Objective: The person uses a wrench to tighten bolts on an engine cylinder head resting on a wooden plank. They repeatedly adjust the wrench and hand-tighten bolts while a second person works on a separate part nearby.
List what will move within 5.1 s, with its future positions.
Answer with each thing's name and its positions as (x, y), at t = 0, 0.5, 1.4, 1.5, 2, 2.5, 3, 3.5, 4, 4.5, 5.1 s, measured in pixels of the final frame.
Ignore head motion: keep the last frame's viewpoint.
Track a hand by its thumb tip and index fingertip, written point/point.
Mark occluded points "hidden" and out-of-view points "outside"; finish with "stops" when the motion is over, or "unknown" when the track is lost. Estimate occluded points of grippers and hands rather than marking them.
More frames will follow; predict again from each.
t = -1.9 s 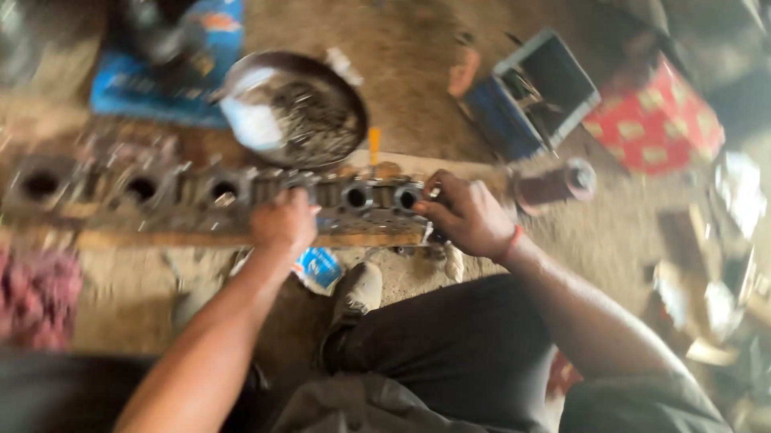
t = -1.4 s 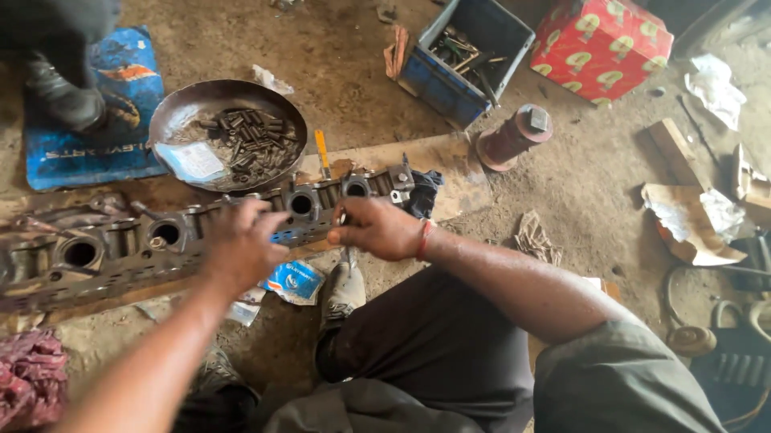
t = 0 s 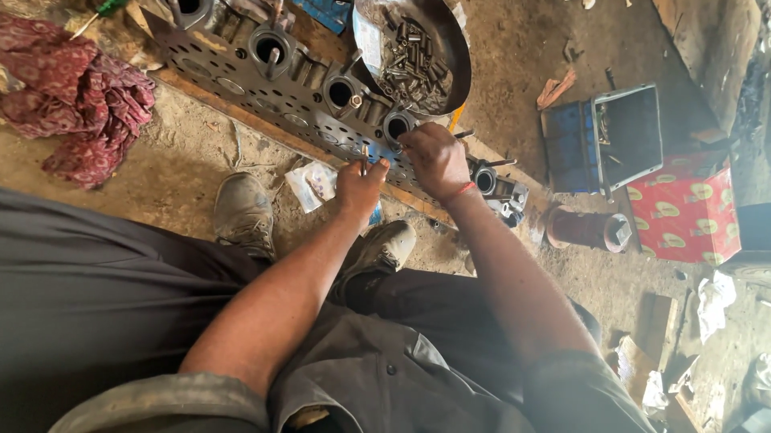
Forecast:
steel combination wrench: (365, 158) (366, 162) (372, 158) (378, 162) (419, 173) (460, 154) (463, 143) (411, 189) (446, 167) (440, 157) (421, 170)
left hand: (387, 159)/(381, 175) (390, 161)/(383, 178) (390, 166)/(385, 173) (391, 166)/(387, 173) (418, 159)/(415, 172) (411, 152)/(408, 136) (412, 156)/(402, 144) (401, 137)/(401, 140) (402, 156)/(401, 142) stops
right hand: (407, 152)/(404, 141) (394, 140)/(419, 152) (402, 141)/(424, 147) (411, 143)/(429, 144) (425, 187)/(416, 189) (456, 168)/(448, 165) (488, 136)/(504, 124) (420, 214)/(415, 198) (467, 174)/(457, 166) (458, 154)/(449, 155) (430, 182)/(418, 190)

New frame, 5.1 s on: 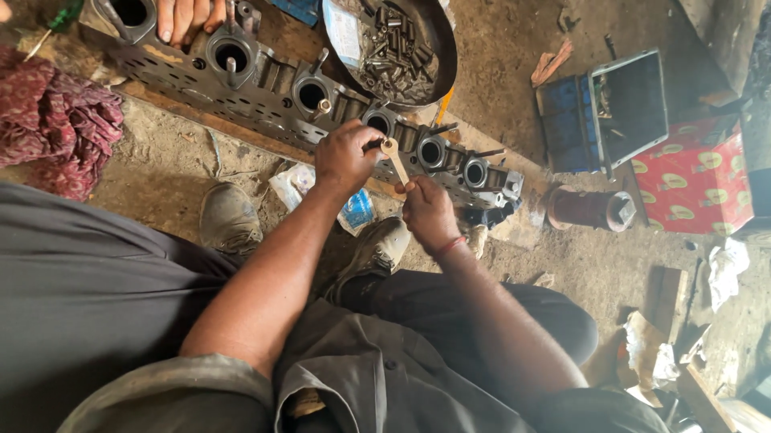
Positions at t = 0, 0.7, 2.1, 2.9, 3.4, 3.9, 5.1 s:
steel combination wrench: (401, 172) (364, 184) (389, 119) (356, 133) (378, 112) hidden (331, 126)
left hand: (382, 153)/(378, 139) (396, 142)/(380, 140) (368, 142)/(373, 138) (308, 100)/(320, 96) (337, 94)/(338, 96) (348, 104)/(336, 110) (345, 115)/(348, 103)
right hand: (410, 184)/(399, 193) (359, 190)/(353, 184) (393, 96)/(393, 91) (377, 150)/(371, 141) (403, 92)/(403, 96) (203, 36)/(222, 44) (270, 188)/(278, 179)

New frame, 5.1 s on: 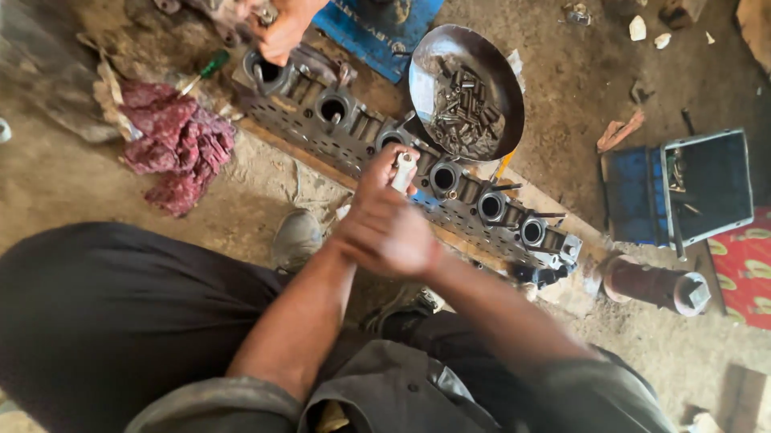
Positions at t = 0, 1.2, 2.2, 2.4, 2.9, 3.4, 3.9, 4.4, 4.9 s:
steel combination wrench: (401, 179) (403, 153) (515, 222) (517, 215) (524, 198) (515, 161) (507, 170) (499, 180) (492, 190)
left hand: (411, 167)/(415, 157) (400, 167)/(395, 158) (393, 137)/(400, 132) (388, 119)/(385, 118) (393, 173)/(388, 155) (387, 176)/(392, 161) (400, 169)/(396, 154) (443, 200)/(441, 186) (457, 196)/(455, 182)
right hand: (340, 226)/(349, 219) (352, 78)/(365, 55) (436, 191)/(450, 194) (433, 195)/(451, 198) (432, 189)/(457, 197) (439, 202)/(457, 200) (457, 197)/(463, 182) (441, 202)/(446, 190) (587, 166)/(543, 170)

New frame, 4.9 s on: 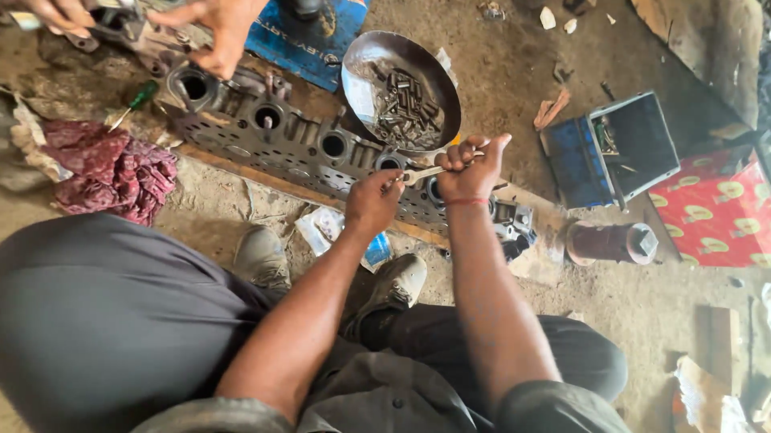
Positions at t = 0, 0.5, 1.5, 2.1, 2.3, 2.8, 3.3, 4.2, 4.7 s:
steel combination wrench: (434, 171) (431, 170) hidden (414, 182) (423, 162) (409, 152) (403, 159) (432, 171) (414, 212)
left hand: (403, 183)/(400, 171) (410, 176)/(409, 175) (416, 177)/(403, 158) (407, 185)/(403, 169) (410, 177)/(401, 174) (407, 171)/(398, 176) (409, 168)/(401, 175) (416, 181)/(409, 179) (410, 197)/(405, 181)
right hand: (513, 133)/(475, 143) (497, 123)/(464, 132) (334, 179)/(336, 147) (423, 196)/(424, 187) (428, 166)/(436, 148) (402, 116)/(419, 97) (395, 116)/(406, 97) (461, 141)/(457, 145) (400, 253)/(406, 253)

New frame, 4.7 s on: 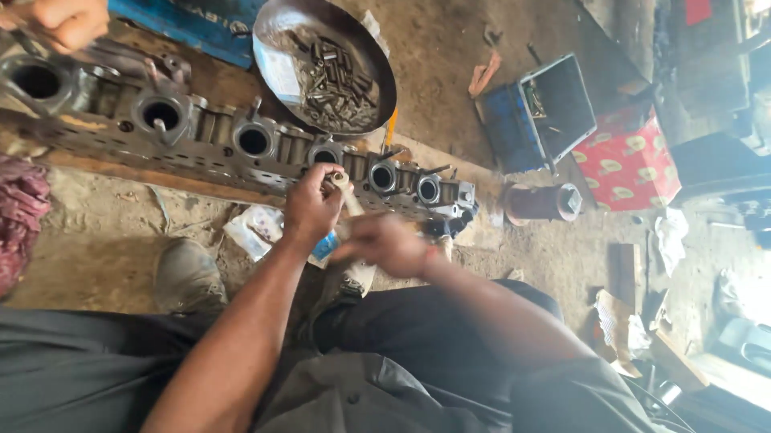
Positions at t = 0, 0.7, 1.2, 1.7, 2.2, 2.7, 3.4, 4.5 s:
steel combination wrench: (353, 207) (339, 191) (324, 176) hidden hidden hidden hidden (343, 136)
left hand: (347, 188)/(340, 171) (355, 183)/(343, 171) (342, 178)/(332, 165) (335, 174)/(334, 173) (325, 188)/(313, 169) (333, 192)/(314, 166) (340, 183)/(324, 176) (279, 163)/(259, 148)
right hand: (343, 253)/(350, 251) (312, 254)/(318, 241) (279, 146)/(287, 131) (338, 173)/(359, 163) (340, 178)/(329, 169) (342, 181)/(327, 174) (341, 175)/(327, 176) (266, 161)/(268, 152)

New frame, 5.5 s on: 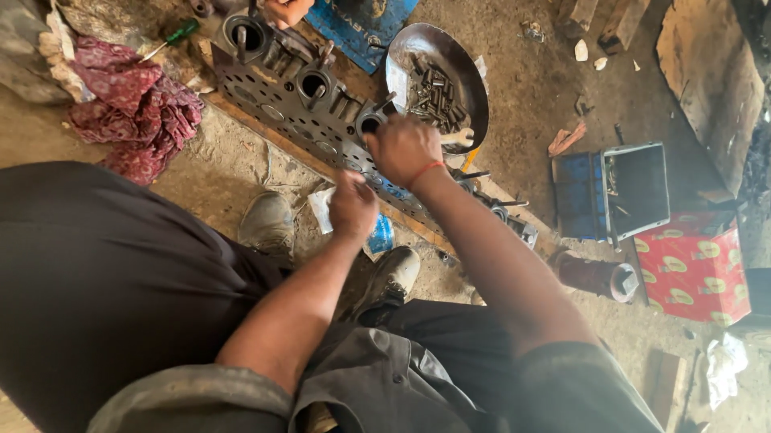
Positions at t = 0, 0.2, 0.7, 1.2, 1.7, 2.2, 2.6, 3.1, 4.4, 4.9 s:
steel combination wrench: (452, 138) (457, 144) hidden hidden hidden (509, 182) (512, 175) (510, 184) (476, 140) (471, 179)
stud bolt with brass nut: hidden hidden (417, 154) (429, 164) (416, 177) (429, 173) (430, 173) hidden (432, 177) (432, 175)
left hand: (372, 187)/(364, 176) (397, 209)/(397, 197) (414, 162)/(402, 118) (429, 174)/(431, 148) (418, 188)/(415, 173) (420, 179)/(416, 174) (424, 183)/(419, 174) (427, 192)/(418, 174) (431, 192)/(432, 167) (439, 189)/(441, 170)
right hand: (363, 133)/(388, 140) (356, 147)/(383, 140) (418, 159)/(424, 151) (435, 167)/(440, 158) (423, 181)/(437, 172) (424, 177)/(443, 167) (427, 173)/(439, 173) (433, 184)/(437, 172) (462, 146)/(465, 147) (559, 184)/(521, 183)

